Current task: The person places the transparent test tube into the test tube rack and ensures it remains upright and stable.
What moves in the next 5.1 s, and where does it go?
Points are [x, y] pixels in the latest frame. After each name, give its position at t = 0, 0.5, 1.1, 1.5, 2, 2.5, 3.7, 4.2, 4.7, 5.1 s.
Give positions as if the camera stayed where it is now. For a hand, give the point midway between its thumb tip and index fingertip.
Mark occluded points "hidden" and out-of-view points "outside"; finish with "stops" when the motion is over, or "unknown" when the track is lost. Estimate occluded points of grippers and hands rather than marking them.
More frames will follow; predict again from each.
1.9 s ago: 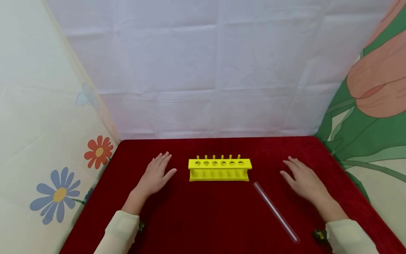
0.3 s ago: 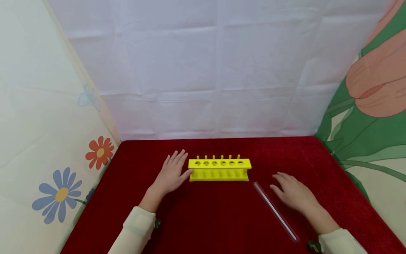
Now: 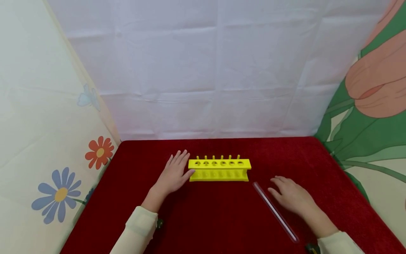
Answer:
transparent test tube: [276, 212] [276, 212] [276, 212] [276, 212] [276, 212] [276, 212] [276, 208] [278, 204] [278, 197] [277, 193]
right hand: [279, 186] [277, 190] [277, 193] [275, 194] [273, 197] [271, 200] [275, 199] [277, 192] [279, 185] [279, 183]

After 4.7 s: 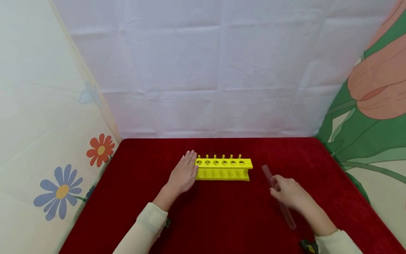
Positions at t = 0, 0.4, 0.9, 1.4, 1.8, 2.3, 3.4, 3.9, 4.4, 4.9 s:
transparent test tube: [279, 197] [278, 193] [277, 191] [275, 188] [273, 184] [272, 182] [269, 175] [267, 174] [266, 172] [264, 169]
right hand: [280, 185] [280, 183] [279, 182] [278, 179] [277, 176] [276, 173] [274, 169] [272, 168] [272, 163] [269, 161]

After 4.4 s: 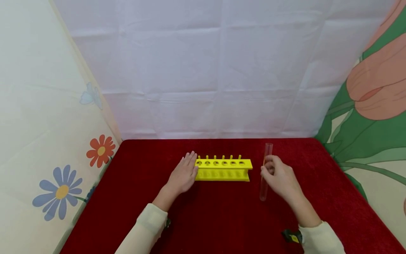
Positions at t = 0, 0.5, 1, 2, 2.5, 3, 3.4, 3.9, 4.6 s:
transparent test tube: [266, 172] [264, 169] [261, 168] [258, 165] [256, 164] [254, 164] [253, 163] [251, 163] [248, 160]
right hand: [272, 164] [269, 162] [267, 161] [264, 158] [262, 157] [260, 157] [258, 155] [256, 155] [253, 154]

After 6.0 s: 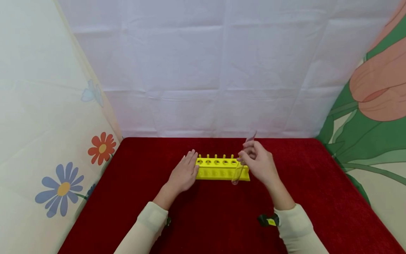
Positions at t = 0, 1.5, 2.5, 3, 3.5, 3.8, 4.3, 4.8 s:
transparent test tube: [244, 157] [237, 152] [229, 149] [224, 148] [220, 147] [218, 145] [215, 143] [213, 143]
right hand: [249, 150] [241, 146] [234, 143] [230, 143] [226, 141] [225, 140] [222, 139] [219, 138]

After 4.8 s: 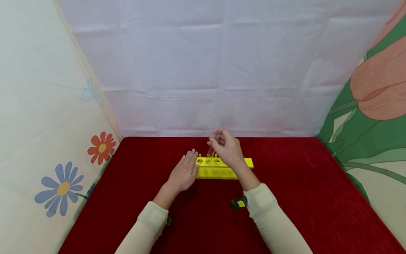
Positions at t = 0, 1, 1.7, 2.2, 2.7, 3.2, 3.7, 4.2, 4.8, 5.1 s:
transparent test tube: [214, 142] [210, 140] [207, 140] [205, 141] [204, 142] [203, 144] [201, 148] [201, 151] stops
right hand: [219, 137] [216, 136] [212, 135] [211, 136] [209, 137] [208, 138] [206, 141] [205, 144] stops

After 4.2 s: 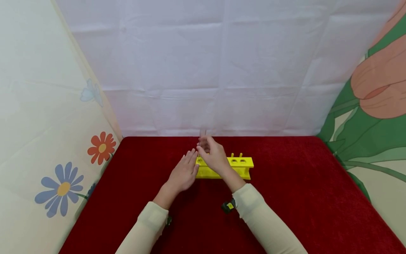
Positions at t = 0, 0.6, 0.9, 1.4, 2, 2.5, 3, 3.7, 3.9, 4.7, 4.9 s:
right hand: [206, 144] [206, 146] [206, 147] [206, 148] [206, 149] [206, 150] stops

